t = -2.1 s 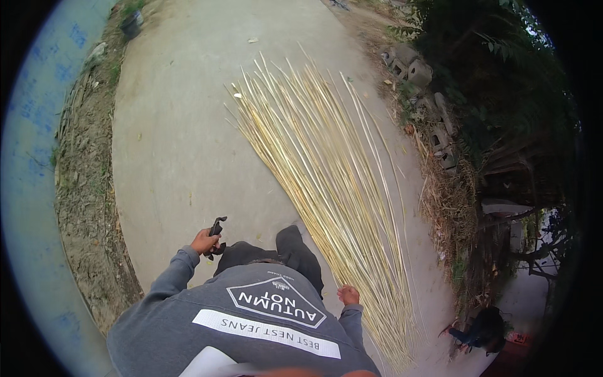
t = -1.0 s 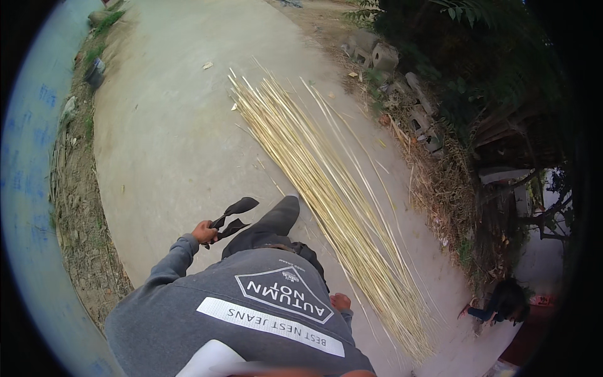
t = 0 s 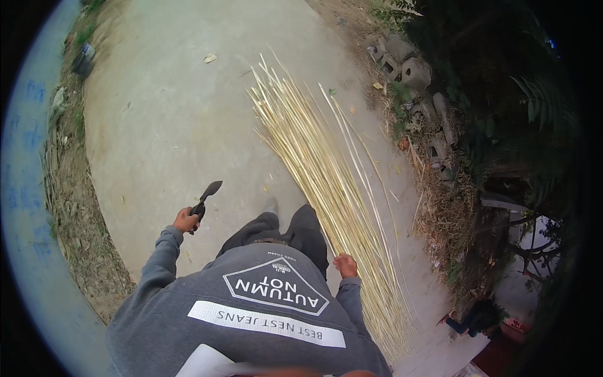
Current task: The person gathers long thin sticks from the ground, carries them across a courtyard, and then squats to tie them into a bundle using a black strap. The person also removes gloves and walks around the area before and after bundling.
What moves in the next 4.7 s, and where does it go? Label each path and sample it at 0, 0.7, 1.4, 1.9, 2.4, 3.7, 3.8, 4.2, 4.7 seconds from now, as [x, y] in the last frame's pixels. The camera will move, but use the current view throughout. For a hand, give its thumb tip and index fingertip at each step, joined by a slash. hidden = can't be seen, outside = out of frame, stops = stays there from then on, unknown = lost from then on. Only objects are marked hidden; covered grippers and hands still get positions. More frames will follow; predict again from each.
black fabric strap: [200, 207] [208, 194] [168, 109] [176, 59] [198, 19] outside [264, 1] outside outside
left hand: [196, 217]/[196, 217] [203, 197]/[205, 197] [162, 105]/[164, 106] [175, 54]/[177, 56] [198, 17]/[198, 19] outside outside outside outside
right hand: [339, 258]/[338, 255] [360, 200]/[358, 199] [292, 144]/[291, 148] [293, 87]/[292, 89] [292, 81]/[289, 81] [195, 78]/[197, 80] [199, 77]/[200, 78] [217, 82]/[218, 85] [219, 60]/[220, 62]

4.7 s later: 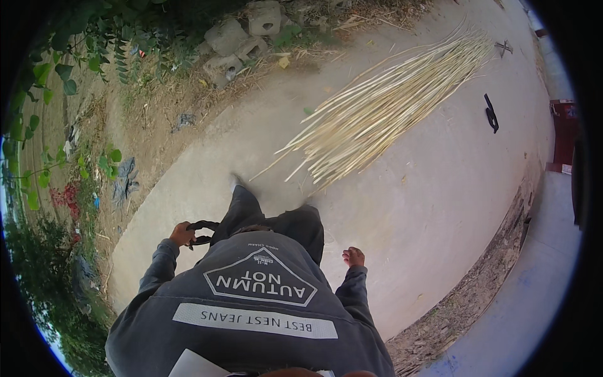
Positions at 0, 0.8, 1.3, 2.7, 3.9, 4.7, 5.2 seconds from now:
black fabric strap: [200, 229] [233, 178] [229, 176] [274, 223] [266, 214] [253, 157] [273, 197]
left hand: [192, 232]/[194, 232] [217, 202]/[217, 202] [218, 187]/[219, 187] [267, 237]/[267, 236] [257, 231]/[257, 230] [245, 176]/[242, 177] [262, 199]/[263, 198]
right hand: [348, 250]/[348, 248] [366, 257]/[365, 255] [349, 265]/[348, 263] [397, 251]/[395, 249] [400, 239]/[398, 237] [391, 242]/[390, 240] [395, 245]/[394, 242]

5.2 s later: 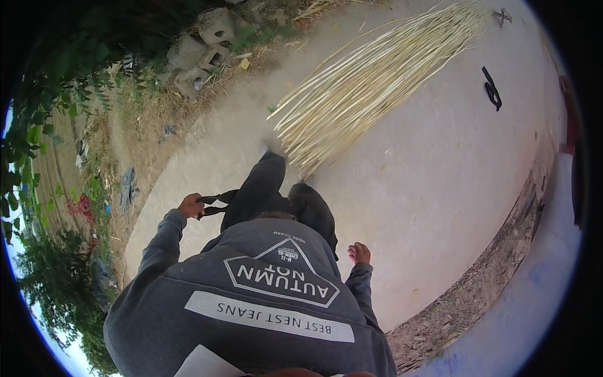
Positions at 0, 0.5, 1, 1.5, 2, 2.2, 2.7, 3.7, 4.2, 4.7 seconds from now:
black fabric strap: [213, 203] [214, 185] [248, 194] [250, 216] [254, 211] [255, 196] [346, 166] [476, 118] [455, 117] [427, 163]
left hand: [201, 205]/[204, 204] [201, 195]/[203, 194] [242, 216]/[240, 218] [243, 221]/[245, 219] [244, 219]/[245, 218] [245, 202]/[246, 200] [356, 184]/[353, 182] [457, 123]/[451, 118] [448, 141]/[444, 144] [446, 182]/[447, 184]
right hand: [353, 246]/[354, 243] [345, 256]/[345, 254] [390, 240]/[389, 238] [387, 239]/[385, 237] [391, 236]/[391, 235] [378, 253]/[378, 252] [419, 200]/[412, 197] [502, 110]/[499, 106] [469, 73]/[466, 73] [466, 98]/[459, 92]

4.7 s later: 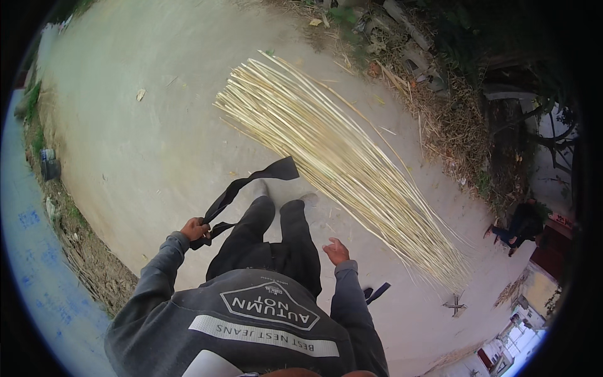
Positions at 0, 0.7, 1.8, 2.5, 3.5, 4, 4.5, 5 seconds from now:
bundle of long pale sticks: [347, 168] [347, 168] [336, 159] [318, 153] [298, 184] [304, 179] [306, 171] [305, 169]
black fabric strap: [224, 200] [276, 266] [266, 185] [271, 183] [265, 184] [265, 183] [268, 182] [270, 181]
left hand: [208, 227]/[209, 230] [245, 274]/[239, 271] [284, 189]/[285, 191] [300, 180]/[303, 181] [298, 180]/[303, 181] [302, 178]/[307, 179] stops
right hand: [322, 247]/[330, 239] [326, 257]/[329, 249] [352, 162]/[356, 156] [343, 127]/[348, 129] [315, 164]/[321, 170] [317, 164]/[313, 168] [321, 163]/[320, 166] [317, 159]/[313, 162]

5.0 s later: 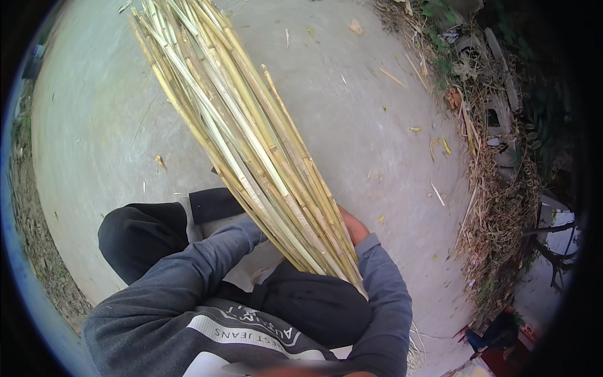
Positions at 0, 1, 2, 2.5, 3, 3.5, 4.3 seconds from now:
bundle of long pale sticks: [287, 203] [292, 209] [308, 240] [305, 199] [284, 197] [307, 221] [310, 177]
black fabric strap: [215, 204] [343, 185] [306, 212] [343, 220] [326, 255] [385, 249] [367, 196]
left hand: [285, 217]/[289, 218] [286, 224]/[289, 221] [348, 194]/[346, 181] [225, 100]/[229, 111] [299, 156]/[309, 160] [330, 174]/[337, 180] [337, 217]/[341, 197]
right hand: [324, 205]/[310, 204] [366, 186]/[363, 178] [341, 193]/[327, 190] [373, 229]/[358, 221] [338, 324]/[348, 292] [458, 252]/[459, 241] [394, 191]/[397, 184]

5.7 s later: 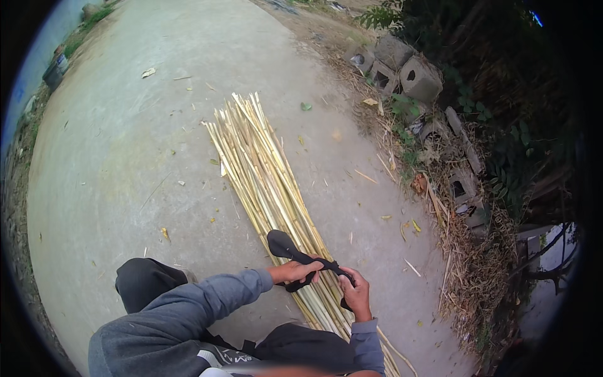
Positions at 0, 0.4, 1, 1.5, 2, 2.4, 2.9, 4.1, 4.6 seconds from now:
bundle of long pale sticks: [297, 240] [297, 240] [297, 240] [297, 240] [297, 240] [322, 245] [306, 268] stops
black fabric strap: [311, 264] [304, 266] [315, 269] [318, 275] [303, 278] [322, 277] [302, 277] [304, 285] [318, 290]
left hand: [321, 266]/[323, 270] [330, 282]/[331, 283] [327, 285]/[325, 283] [313, 277]/[309, 270] [292, 277]/[298, 271] [314, 306]/[312, 314] [262, 286]/[261, 290] [309, 273]/[307, 272] [303, 292]/[313, 288]
right hand: [342, 276]/[342, 270] [320, 282]/[321, 282] [324, 270]/[326, 255] [357, 252]/[356, 250] [344, 272]/[349, 266] [348, 259]/[346, 257] [361, 266]/[361, 263] [312, 319]/[306, 300] [354, 311]/[348, 297]

